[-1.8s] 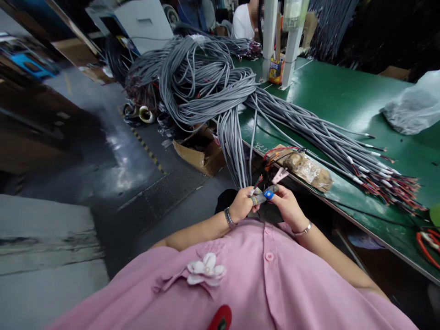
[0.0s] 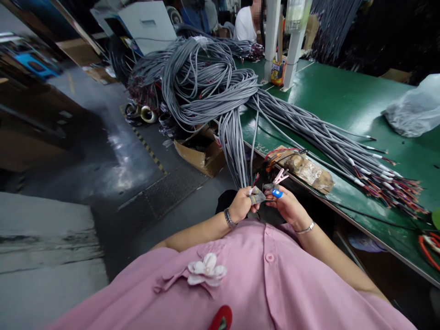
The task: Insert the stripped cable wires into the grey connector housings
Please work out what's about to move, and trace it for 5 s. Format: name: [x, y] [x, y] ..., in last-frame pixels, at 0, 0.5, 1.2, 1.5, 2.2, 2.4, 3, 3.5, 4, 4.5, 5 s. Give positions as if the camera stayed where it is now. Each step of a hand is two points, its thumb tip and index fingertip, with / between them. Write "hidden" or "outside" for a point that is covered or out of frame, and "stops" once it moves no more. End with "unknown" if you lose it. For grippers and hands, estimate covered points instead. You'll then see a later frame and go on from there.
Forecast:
left hand: [265, 196]/[261, 202] [265, 199]/[261, 203] [265, 198]/[258, 202] [265, 196]/[260, 199] [270, 191]/[265, 196] [270, 192]/[266, 196] [271, 192]/[266, 196] [268, 195]/[263, 200] [265, 197]/[258, 203] [268, 205]/[263, 207] [267, 198]/[262, 204]
right hand: [274, 192]/[270, 189] [270, 194]/[269, 193] [275, 188]/[270, 192] [282, 182]/[274, 184] [290, 173]/[279, 179] [287, 173]/[280, 180] [286, 172]/[280, 177] [294, 175]/[280, 182] [273, 196]/[270, 195] [267, 198]/[269, 199] [269, 194]/[272, 197]

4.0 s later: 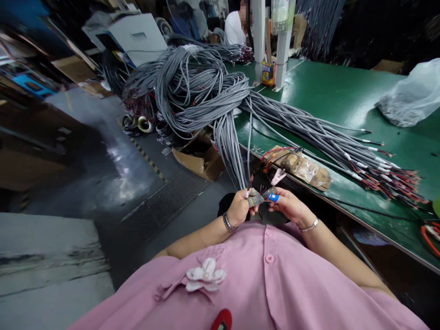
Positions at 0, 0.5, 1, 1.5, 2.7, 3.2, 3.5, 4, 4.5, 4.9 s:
left hand: [263, 198]/[257, 204] [267, 207]/[262, 208] [265, 199]/[261, 205] [265, 191]/[261, 197] [264, 190]/[259, 195] [266, 187]/[262, 193] [265, 190]/[260, 196] [269, 203]/[263, 205] [264, 191]/[260, 198] [267, 202]/[262, 207]
right hand: [270, 197]/[268, 196] [265, 199]/[267, 200] [266, 195]/[269, 197] [284, 178]/[274, 184] [283, 174]/[276, 180] [284, 172]/[276, 176] [286, 175]/[273, 184] [268, 193]/[270, 196] [270, 197]/[270, 195] [265, 193]/[266, 196]

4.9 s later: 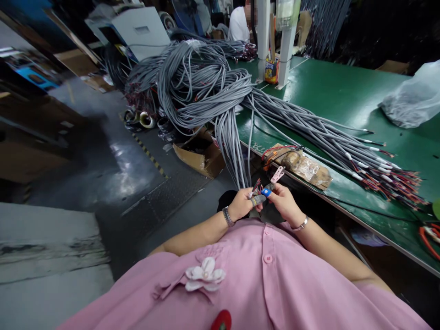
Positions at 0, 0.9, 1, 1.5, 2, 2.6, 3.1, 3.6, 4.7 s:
left hand: [266, 199]/[261, 204] [261, 191]/[259, 197] [260, 190]/[258, 196] [258, 190]/[257, 194] [258, 191]/[256, 194] [261, 188]/[259, 194] [267, 188]/[266, 193] [267, 190]/[265, 196] [268, 187]/[264, 192]
right hand: [264, 190]/[266, 193] [264, 189]/[265, 190] [265, 189]/[267, 191] [266, 190]/[267, 190] [266, 189]/[269, 192] [287, 176]/[277, 182] [287, 170]/[276, 177] stops

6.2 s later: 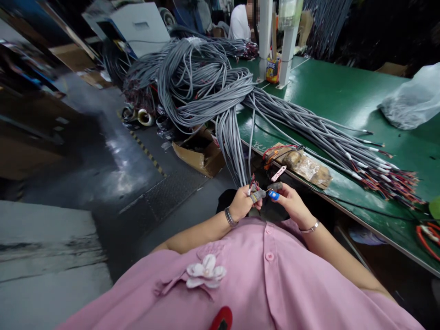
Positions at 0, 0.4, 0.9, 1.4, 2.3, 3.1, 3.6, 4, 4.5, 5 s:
left hand: [265, 192]/[261, 198] [269, 198]/[263, 202] [263, 187]/[261, 194] [268, 185]/[266, 190] [265, 186]/[263, 191] [269, 196]/[265, 199] [265, 190]/[261, 196] [267, 188]/[265, 193] [273, 187]/[268, 194] [269, 188]/[266, 193]
right hand: [271, 195]/[270, 191] [269, 192]/[270, 194] [277, 185]/[273, 187] [286, 171]/[278, 178] [286, 171]/[277, 176] [268, 190]/[269, 191] [269, 188]/[269, 189] [289, 171]/[279, 176] [286, 168]/[276, 170] [288, 168]/[277, 173]

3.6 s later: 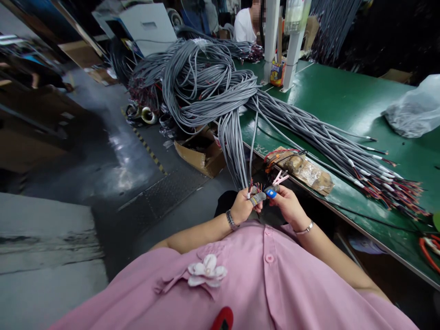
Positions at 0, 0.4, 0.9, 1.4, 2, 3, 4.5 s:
left hand: [265, 195]/[261, 200] [268, 193]/[266, 198] [274, 192]/[269, 199] [270, 193]/[266, 198] [271, 189]/[265, 196] [266, 194]/[262, 200] [268, 196]/[264, 203]
right hand: [269, 193]/[270, 194] [290, 177]/[280, 181] [288, 173]/[278, 175] [290, 174]/[278, 178] [288, 174]/[279, 177] [284, 182]/[276, 186] [293, 181]/[282, 186]

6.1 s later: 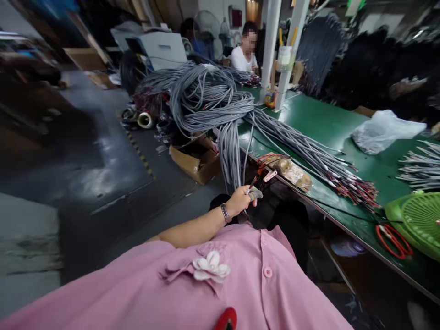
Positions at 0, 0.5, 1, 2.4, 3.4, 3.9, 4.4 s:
left hand: [262, 193]/[262, 196] [264, 194]/[261, 200] [258, 200]/[252, 206] [252, 191]/[249, 195] [248, 187]/[246, 192] [253, 194]/[248, 199] [252, 195]/[248, 202]

